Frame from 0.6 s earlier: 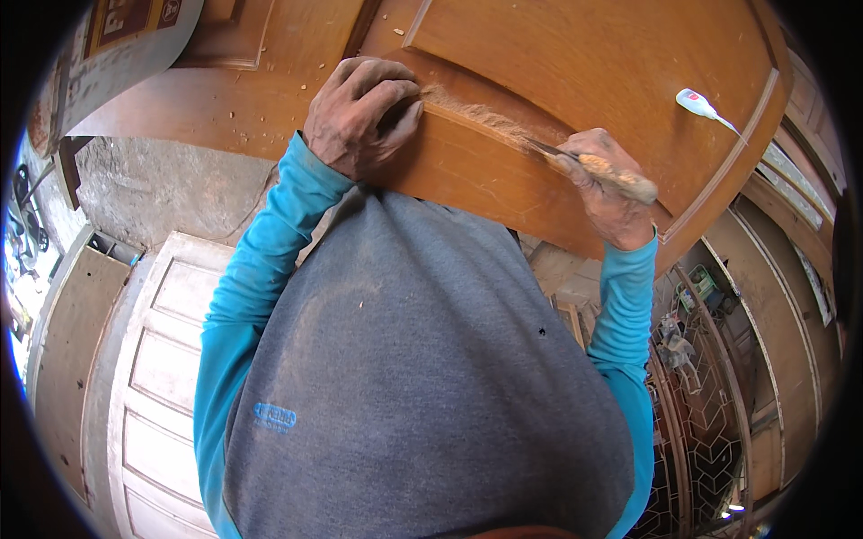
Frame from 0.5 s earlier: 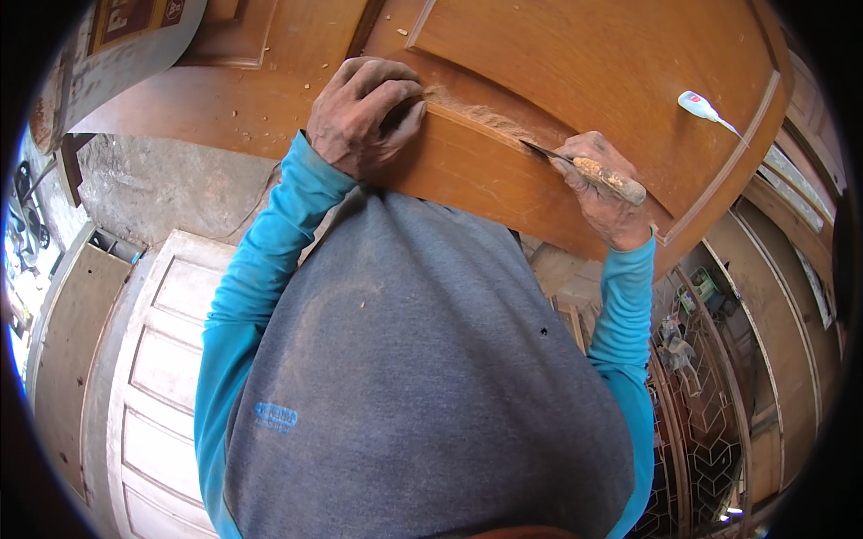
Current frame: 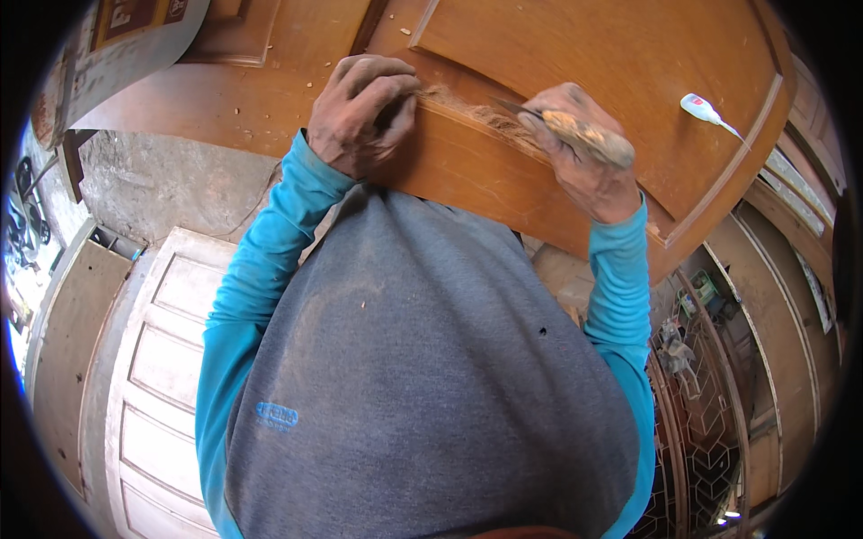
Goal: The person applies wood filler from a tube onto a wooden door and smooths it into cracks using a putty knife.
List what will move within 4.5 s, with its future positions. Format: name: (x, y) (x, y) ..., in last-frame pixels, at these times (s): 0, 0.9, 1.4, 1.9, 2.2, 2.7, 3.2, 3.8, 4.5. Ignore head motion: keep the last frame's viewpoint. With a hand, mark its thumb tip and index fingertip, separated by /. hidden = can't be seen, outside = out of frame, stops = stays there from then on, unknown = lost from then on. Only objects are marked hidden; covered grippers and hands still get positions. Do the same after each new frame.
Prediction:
wooden-handled putty knife: (564, 127) (485, 106) (484, 125) (488, 119) (522, 101) (546, 106) (544, 147) (572, 149) (582, 168)
left hand: (402, 95)/(412, 82) (330, 80)/(332, 61) (328, 90)/(333, 74) (334, 84)/(336, 67) (336, 73)/(340, 55) (348, 66)/(343, 53) stops
right hand: (528, 124)/(532, 116) (461, 110)/(463, 102) (457, 126)/(459, 101) (462, 119)/(465, 103) (484, 110)/(492, 108) (501, 113)/(508, 109) (518, 142)/(518, 132) (541, 144)/(548, 140) (557, 160)/(563, 155)

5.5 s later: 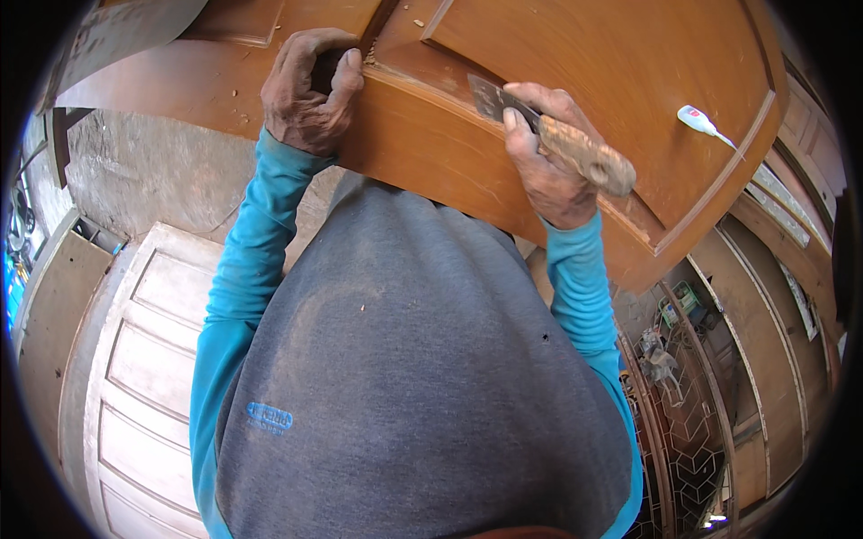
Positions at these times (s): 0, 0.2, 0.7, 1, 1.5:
wooden-handled putty knife: (550, 133) (501, 101) (516, 126) (516, 122) (502, 113)
right hand: (505, 114)/(508, 97) (452, 94)/(459, 71) (482, 112)/(488, 90) (470, 111)/(480, 90) (455, 105)/(463, 87)

